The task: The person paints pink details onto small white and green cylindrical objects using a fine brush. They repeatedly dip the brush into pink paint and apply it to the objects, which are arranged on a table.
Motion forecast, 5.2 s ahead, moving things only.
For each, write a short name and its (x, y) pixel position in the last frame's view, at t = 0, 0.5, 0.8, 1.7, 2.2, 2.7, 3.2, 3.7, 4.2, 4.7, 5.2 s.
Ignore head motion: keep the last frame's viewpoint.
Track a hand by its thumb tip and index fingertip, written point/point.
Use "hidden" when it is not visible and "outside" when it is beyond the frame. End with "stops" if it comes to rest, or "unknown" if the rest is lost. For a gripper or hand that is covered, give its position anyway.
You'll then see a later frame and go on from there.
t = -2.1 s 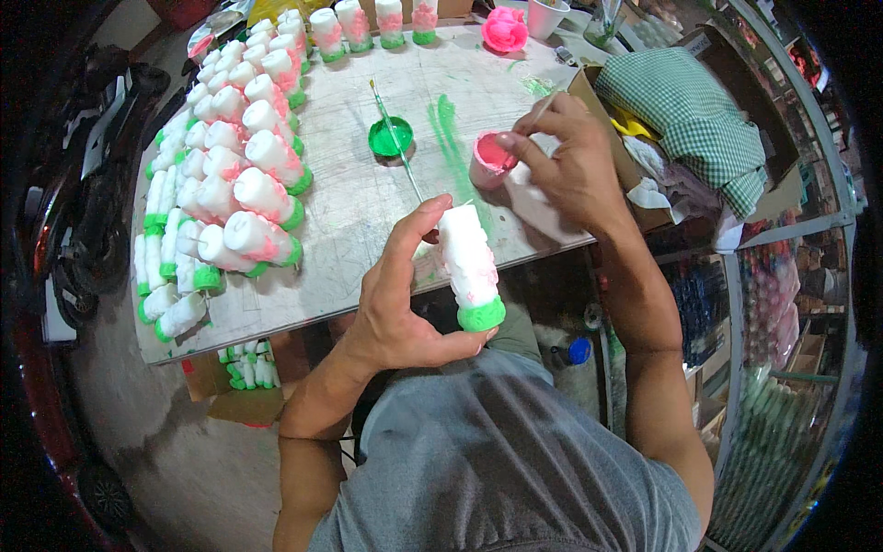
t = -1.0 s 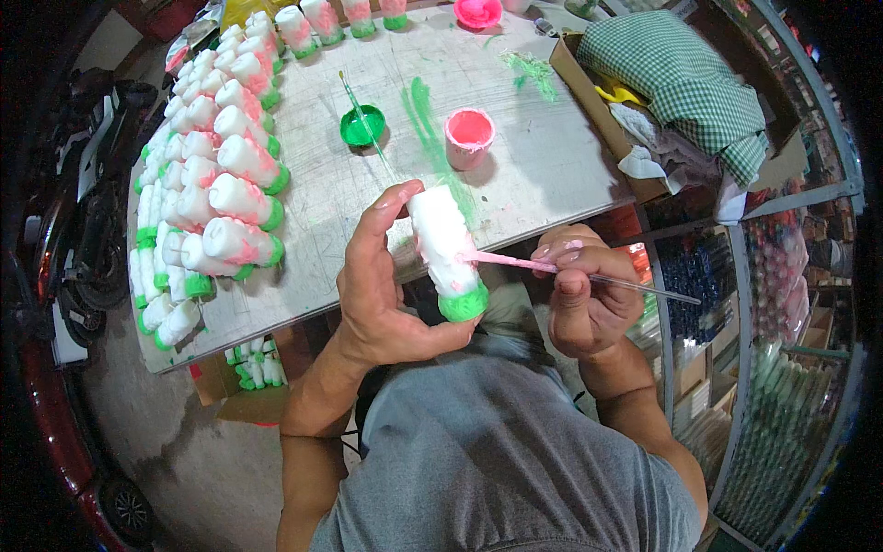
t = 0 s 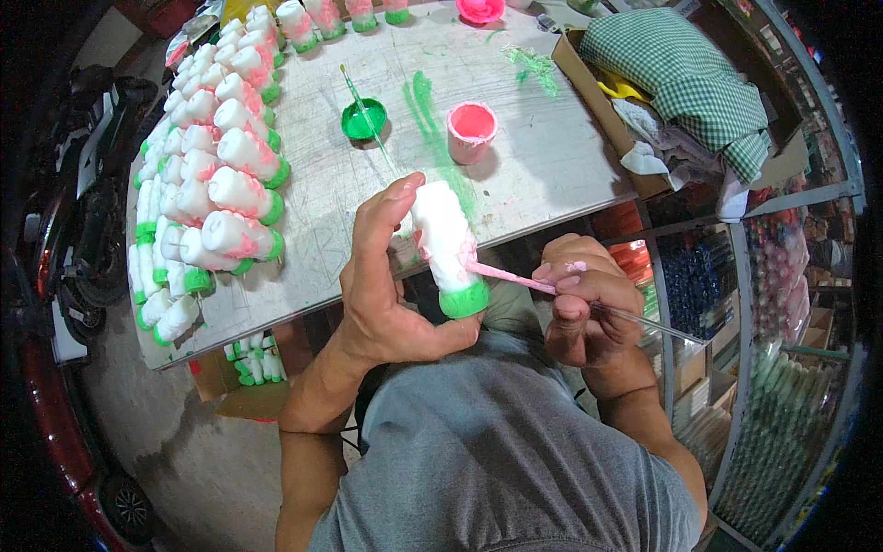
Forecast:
white candle with green base and pink details: (450, 250) (450, 251) (460, 256) (460, 254) (456, 257) (458, 259) (459, 257) (456, 259) (457, 259) (455, 263) (458, 272)
pink paintbrush with clear handle: (585, 298) (581, 295) (585, 236) (585, 294) (586, 295) (592, 287) (593, 273) (581, 292) (574, 305) (596, 254) (588, 234)
left hand: (466, 302)/(410, 185) (467, 305)/(408, 183) (477, 312)/(417, 192) (471, 300)/(421, 197) (467, 304)/(433, 206) (466, 304)/(438, 206) (468, 303)/(436, 204) (471, 309)/(426, 191) (475, 311)/(427, 190) (477, 311)/(428, 196) (482, 326)/(429, 209)
right hand: (544, 303)/(558, 282) (550, 301)/(565, 279) (584, 231)/(573, 225) (559, 292)/(567, 277) (554, 304)/(567, 278) (566, 283)/(571, 274) (566, 263)/(573, 255) (565, 297)/(579, 273) (541, 315)/(557, 291) (589, 259)/(583, 243) (567, 217)/(565, 221)

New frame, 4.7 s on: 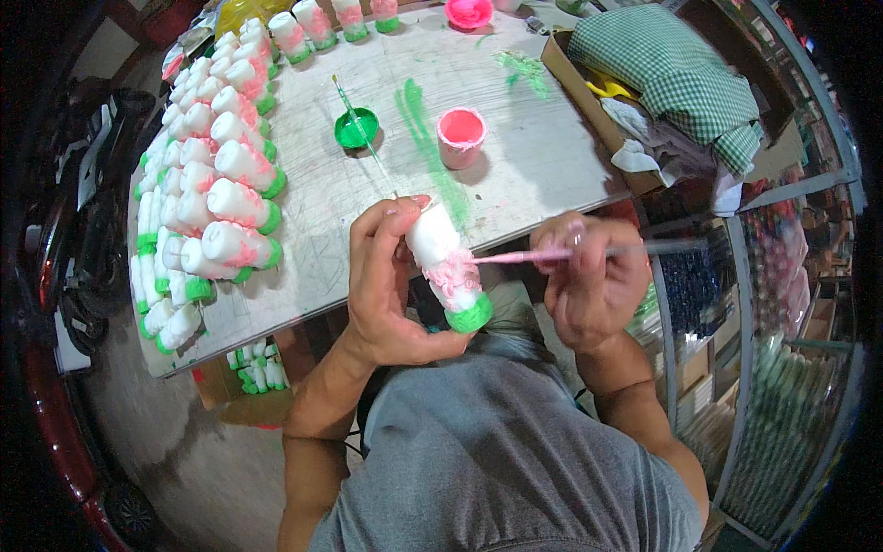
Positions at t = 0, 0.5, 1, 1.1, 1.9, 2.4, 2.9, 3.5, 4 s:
white candle with green base and pink details: (447, 266) (450, 275) (455, 276) (459, 277) (457, 290) (460, 287) (460, 275) stops
pink paintbrush with clear handle: (585, 253) (577, 233) (579, 220) (576, 225) (551, 300) (589, 239) (558, 323) (576, 242) (578, 241)
left hand: (471, 313)/(418, 201) (477, 328)/(419, 214) (476, 327)/(429, 217) (476, 325)/(432, 219) (467, 343)/(441, 224) (469, 337)/(444, 226) (473, 315)/(424, 216) (469, 312)/(424, 216) (467, 308)/(420, 216)
right hand: (577, 258)/(572, 243) (555, 217)/(554, 221) (561, 203)/(556, 212) (563, 203)/(554, 213) (516, 308)/(536, 280) (554, 231)/(560, 228) (515, 303)/(533, 296) (547, 229)/(549, 233) (540, 228)/(547, 227)

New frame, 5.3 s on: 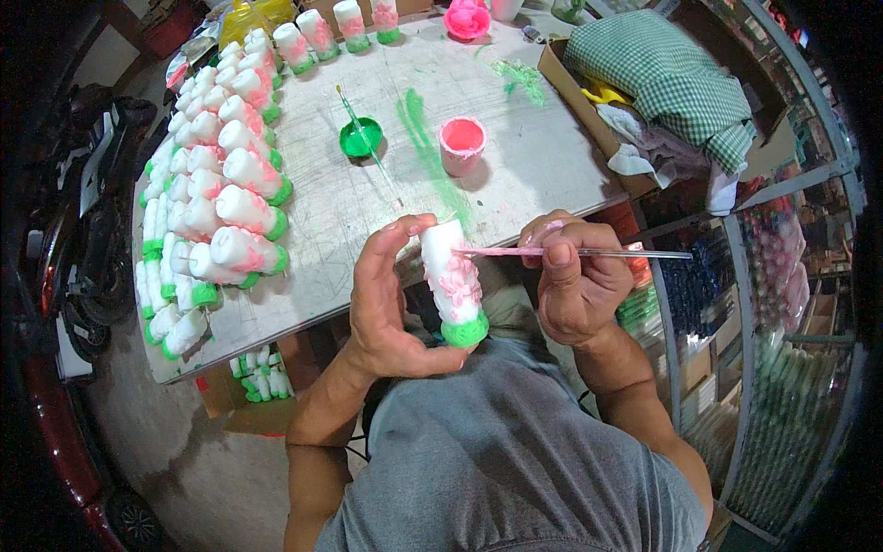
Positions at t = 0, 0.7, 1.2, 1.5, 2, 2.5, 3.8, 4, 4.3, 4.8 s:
white candle with green base and pink details: (454, 283) (442, 261) (442, 263) (448, 271) (452, 276) (452, 278) (460, 279) (459, 281) (455, 278) (458, 297)
pink paintbrush with clear handle: (571, 253) (531, 117) (575, 183) (562, 203) (560, 207) (560, 200) (587, 275) (592, 259) (574, 252) (507, 230)
left hand: (467, 340)/(399, 221) (458, 327)/(379, 201) (458, 329)/(381, 200) (460, 334)/(383, 204) (464, 340)/(395, 211) (465, 342)/(395, 221) (468, 332)/(408, 220) (467, 329)/(411, 224) (475, 348)/(387, 218) (472, 378)/(379, 212)
right hand: (562, 247)/(557, 238) (510, 116)/(522, 117) (583, 164)/(566, 174) (550, 199)/(538, 198) (551, 188)/(538, 193) (551, 182)/(539, 194) (557, 272)/(564, 263) (571, 253)/(577, 242) (584, 304)/(575, 259) (475, 367)/(489, 223)

